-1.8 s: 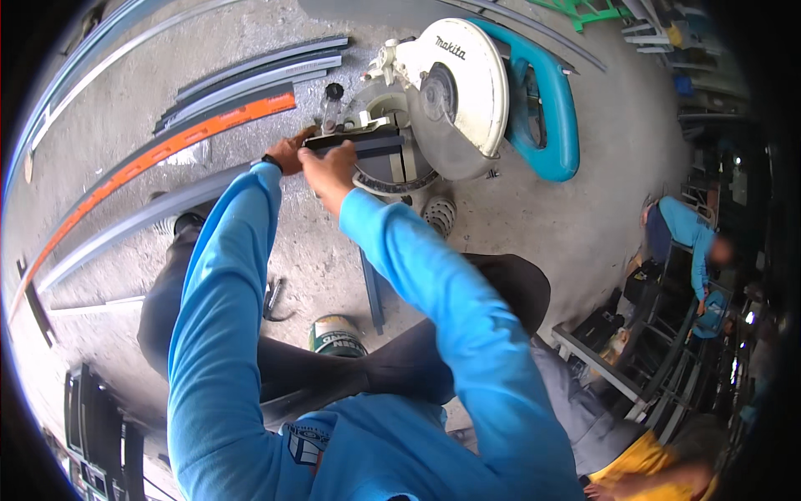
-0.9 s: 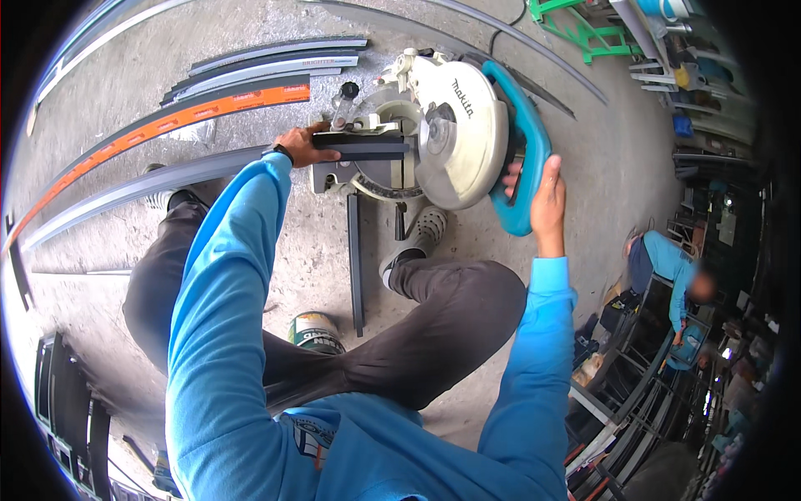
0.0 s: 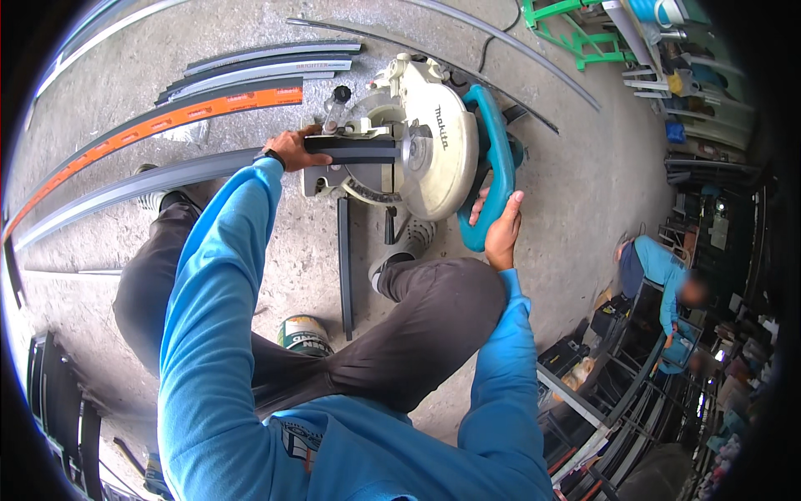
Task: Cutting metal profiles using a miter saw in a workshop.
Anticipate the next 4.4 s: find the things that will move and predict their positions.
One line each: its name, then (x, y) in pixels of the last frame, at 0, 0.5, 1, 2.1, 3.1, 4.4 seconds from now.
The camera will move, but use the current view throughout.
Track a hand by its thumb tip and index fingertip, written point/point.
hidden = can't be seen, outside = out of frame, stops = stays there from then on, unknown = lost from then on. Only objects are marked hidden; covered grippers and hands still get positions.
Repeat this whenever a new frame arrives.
long dark aluminum profile with orange film: (188, 172) (187, 171) (188, 171) (187, 171) (187, 172) (209, 186)
Makita miter saw head with teal handle: (452, 150) (450, 151) (450, 151) hidden (448, 153) (489, 124)
left hand: (331, 162)/(317, 127) (330, 161)/(316, 127) (330, 161)/(317, 127) (330, 161)/(318, 128) (330, 162)/(318, 128) (277, 172)/(255, 157)

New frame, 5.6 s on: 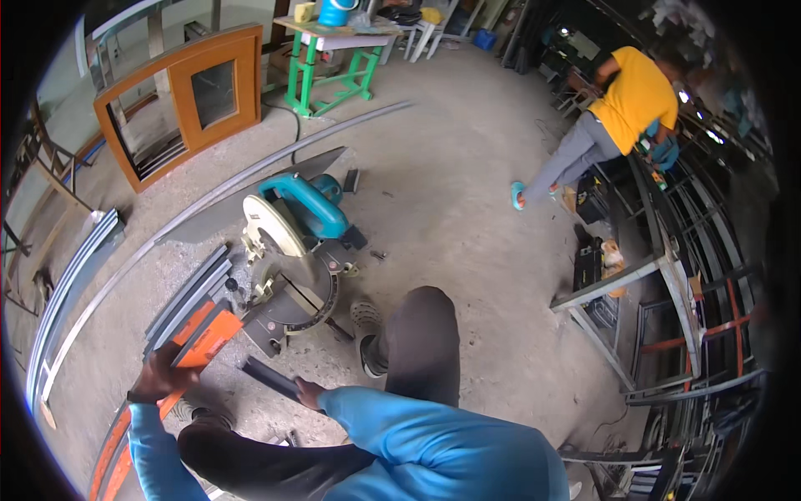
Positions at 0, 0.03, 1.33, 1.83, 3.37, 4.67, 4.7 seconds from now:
long dark aluminum profile with orange film: (153, 403) (151, 407) (170, 452) (170, 452) (192, 460) (194, 440) (193, 438)
short dark aluminum profile with white film: (295, 388) (285, 385) (251, 360) (227, 374) (243, 386) (280, 382) (279, 378)
left hand: (193, 382)/(182, 362) (188, 385)/(175, 361) (203, 420)/(193, 394) (234, 430)/(196, 402) (254, 443)/(223, 411) (301, 444)/(303, 445) (302, 444)/(304, 445)
right hand: (297, 391)/(295, 380) (284, 389)/(282, 376) (232, 364)/(225, 316) (264, 349)/(238, 311) (288, 375)/(247, 335) (268, 342)/(262, 306) (271, 342)/(264, 307)

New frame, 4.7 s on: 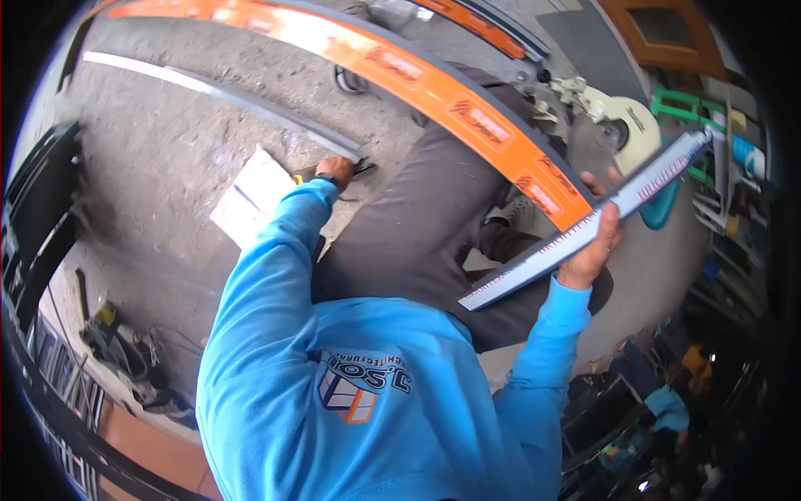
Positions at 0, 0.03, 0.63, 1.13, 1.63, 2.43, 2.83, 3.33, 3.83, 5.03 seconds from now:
long dark aluminum profile with orange film: (363, 56) (371, 56) (396, 74) (394, 70) (391, 73) (387, 75) (375, 64) outside (374, 37) (384, 45)
short dark aluminum profile with white film: (588, 228) (590, 227) (600, 212) (598, 210) (594, 207) (596, 213) (609, 240) (497, 134) (429, 159) (430, 177)
black marker pen: (362, 168) (364, 169) (365, 139) (552, 201) (555, 198) (311, 113) (364, 187) stops
left hand: (345, 171)/(343, 173) (345, 172)/(343, 173) (355, 161)/(360, 143) (526, 228)/(560, 213) (522, 230)/(564, 214) (311, 146)/(317, 125) (331, 155)/(316, 132) outside (398, 73)/(424, 56) (467, 108)/(468, 81)
right hand: (617, 209)/(612, 173) (612, 208)/(610, 173) (593, 201)/(601, 165) (592, 195)/(596, 170) (591, 196)/(596, 162) (616, 207)/(600, 164) (657, 234)/(644, 198) (485, 126)/(510, 127) (414, 151)/(434, 147) (485, 145)/(522, 126)

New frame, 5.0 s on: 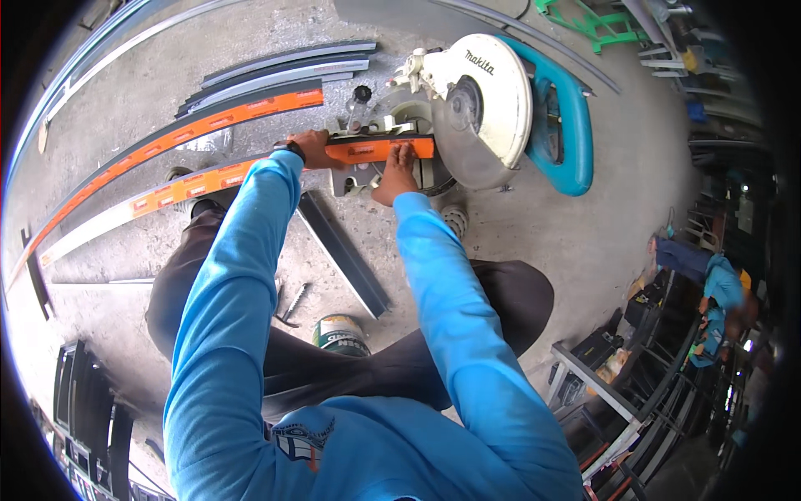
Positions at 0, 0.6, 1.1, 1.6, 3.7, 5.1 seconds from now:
Makita miter saw head with teal handle: (504, 110) (504, 110) (492, 124) (480, 139) (472, 145) (472, 146)
left hand: (332, 170)/(321, 140) (356, 157)/(337, 128) stops
right hand: (373, 189)/(398, 142) (429, 112)/(439, 92) (580, 137)/(543, 141) (559, 173)/(518, 177) (547, 185)/(508, 186) (546, 186)/(507, 187)

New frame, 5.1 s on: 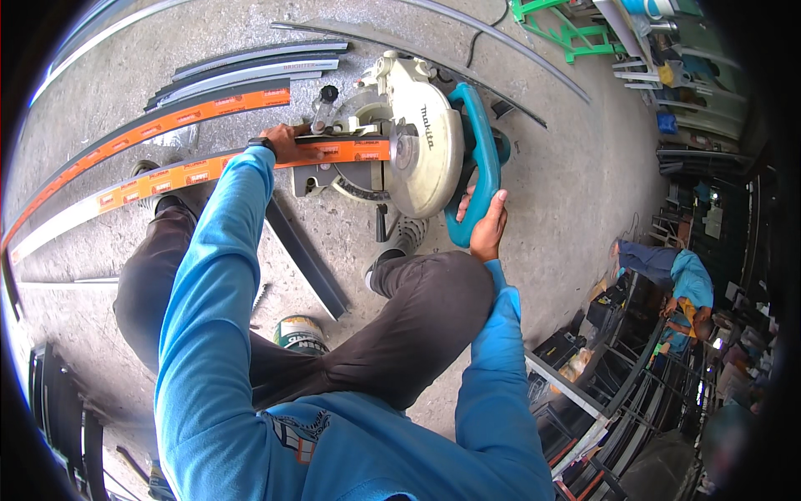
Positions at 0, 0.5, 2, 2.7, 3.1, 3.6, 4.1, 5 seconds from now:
long dark aluminum profile with orange film: (200, 170) (200, 171) (201, 171) (200, 170) (196, 172) (199, 171) (198, 171) (128, 163)
Makita miter saw head with teal handle: (438, 150) (437, 150) (437, 151) (435, 149) (437, 148) (437, 150) (456, 129) (485, 124)
left hand: (322, 158)/(311, 128) (322, 159)/(311, 128) (323, 159)/(309, 127) (323, 158)/(309, 127) (322, 159)/(307, 132) (323, 158)/(308, 130) (319, 159)/(303, 132) (170, 167)/(172, 124)
right hand: (510, 191)/(471, 192) (508, 192)/(470, 192) (507, 194)/(470, 193) (505, 194)/(469, 192) (510, 190)/(471, 191) (506, 195)/(468, 194) (556, 130)/(513, 134) (424, 201)/(445, 169)

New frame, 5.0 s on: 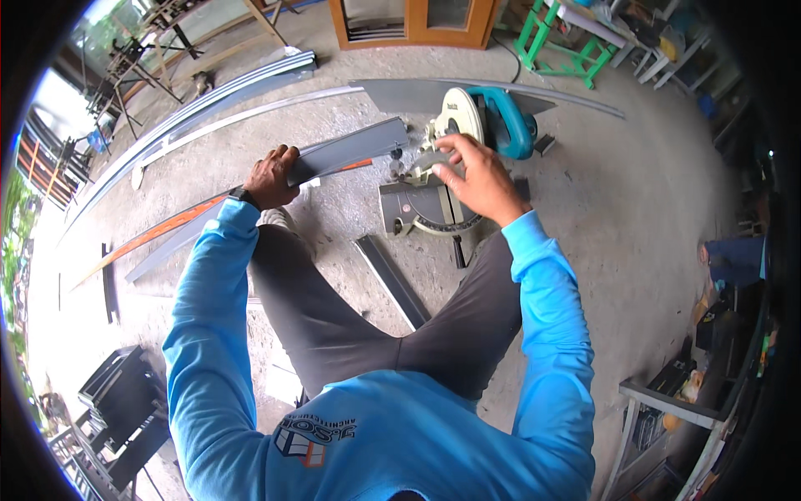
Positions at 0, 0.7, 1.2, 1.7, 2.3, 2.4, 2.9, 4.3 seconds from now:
long dark aluminum profile with orange film: (269, 179) (245, 97) outside (446, 137) (503, 423) (485, 442) (457, 389) (465, 350)
left hand: (296, 187)/(298, 160) (245, 114)/(241, 90) unknown
right hand: (440, 167)/(445, 145) (529, 17)/(521, 12) unknown

